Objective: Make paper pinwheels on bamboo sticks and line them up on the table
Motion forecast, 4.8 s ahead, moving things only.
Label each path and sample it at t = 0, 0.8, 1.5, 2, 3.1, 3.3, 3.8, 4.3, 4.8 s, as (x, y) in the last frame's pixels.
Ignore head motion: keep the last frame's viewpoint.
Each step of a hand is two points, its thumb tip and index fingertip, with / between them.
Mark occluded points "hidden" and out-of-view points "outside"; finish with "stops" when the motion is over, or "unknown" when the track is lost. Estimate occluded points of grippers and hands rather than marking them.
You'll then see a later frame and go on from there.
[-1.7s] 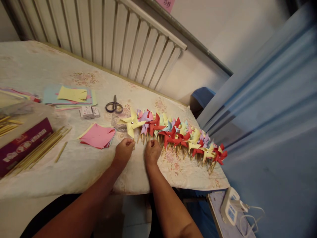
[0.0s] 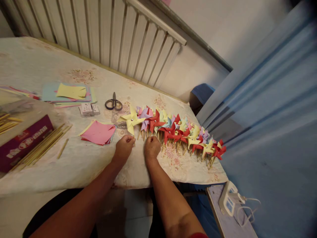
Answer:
yellow paper pinwheel: (132, 119) (142, 121) (153, 121) (152, 121) (149, 118) (149, 118) hidden hidden hidden
red paper pinwheel: (155, 121) (184, 137) (184, 137) (184, 136) (154, 126) (153, 125) stops
left hand: (135, 139)/(134, 141) (143, 140)/(142, 141) (149, 139)/(149, 140) (148, 138)/(148, 139) (133, 137)/(134, 139) stops
right hand: (152, 138)/(149, 140) (174, 153)/(171, 156) (176, 154)/(173, 156) (174, 154)/(171, 156) (148, 144)/(145, 148) (147, 143)/(144, 146) (147, 141)/(144, 144) stops

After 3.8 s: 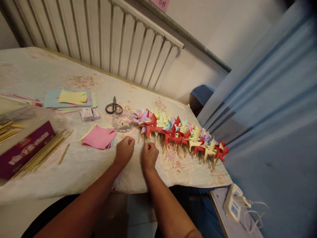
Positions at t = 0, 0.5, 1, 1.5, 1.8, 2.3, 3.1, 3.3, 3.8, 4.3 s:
right hand: (148, 144)/(145, 147) (148, 144)/(145, 146) (148, 144)/(145, 145) (148, 145)/(146, 145) (149, 145)/(146, 146) (148, 144)/(145, 146) (149, 143)/(145, 146) (149, 144)/(146, 146) (149, 144)/(146, 146) (161, 160)/(159, 161)

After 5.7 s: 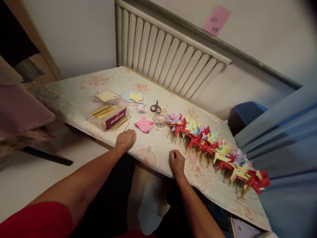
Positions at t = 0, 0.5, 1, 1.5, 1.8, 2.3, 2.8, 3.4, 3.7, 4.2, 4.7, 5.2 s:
pink paper square: (144, 124) (144, 124) (144, 124) (144, 124) (144, 124) (144, 124) (144, 124) (144, 124) (144, 123) (146, 118) (147, 122) (144, 124)
right hand: (174, 153)/(170, 154) (149, 132)/(148, 129) (149, 132)/(146, 129) (149, 131)/(147, 128) (149, 131)/(147, 129) (149, 131)/(147, 129) (149, 131)/(148, 129) (149, 130)/(147, 129) (149, 125)/(148, 128) (152, 120)/(151, 123) (151, 123)/(149, 124) (148, 129)/(145, 128)

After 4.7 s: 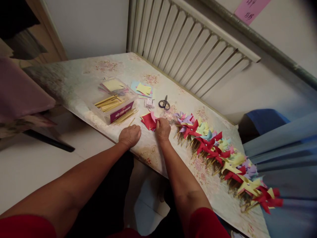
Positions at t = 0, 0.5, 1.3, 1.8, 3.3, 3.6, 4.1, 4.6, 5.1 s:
pink paper square: (155, 119) (151, 120) (151, 119) (150, 119) (149, 118) (149, 117) (149, 116) (151, 114) (158, 111)
red paper square: (148, 122) (148, 122) (148, 122) (148, 122) (143, 122) (144, 120) (146, 118) (147, 116) (153, 115)
left hand: (140, 130)/(137, 132) (140, 131)/(138, 131) (140, 131)/(138, 132) (140, 131)/(138, 131) (142, 132)/(148, 127) stops
right hand: (159, 121)/(156, 121) (154, 126)/(152, 125) (153, 126)/(151, 125) (153, 125)/(151, 125) (151, 123)/(151, 126) (151, 121)/(152, 125) (154, 118)/(155, 122) (156, 117)/(156, 121) (164, 116)/(165, 120)

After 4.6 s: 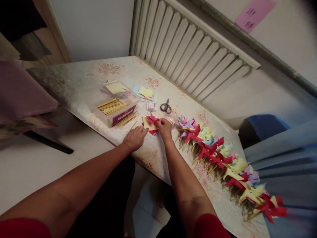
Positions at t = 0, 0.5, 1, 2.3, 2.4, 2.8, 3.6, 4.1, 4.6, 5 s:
pink paper square: (153, 118) (160, 115) (169, 133) (162, 152) (161, 152) (162, 152) (165, 152) (167, 153) (168, 152) (172, 152)
red paper square: (152, 121) (158, 120) (170, 137) hidden hidden hidden hidden hidden hidden hidden
left hand: (143, 136)/(147, 130) (143, 136)/(148, 130) (142, 136)/(146, 131) (144, 136)/(146, 130) (147, 139)/(151, 132) (164, 161)/(168, 151) (161, 165)/(162, 151) (156, 164)/(160, 152) (170, 164)/(175, 155) (169, 155)/(171, 148)
right hand: (158, 121)/(158, 125) (167, 120)/(167, 124) (178, 142)/(175, 143) (156, 155)/(160, 143) (154, 158)/(161, 145) (159, 158)/(163, 146) (157, 163)/(166, 150) (159, 170)/(167, 157) stops

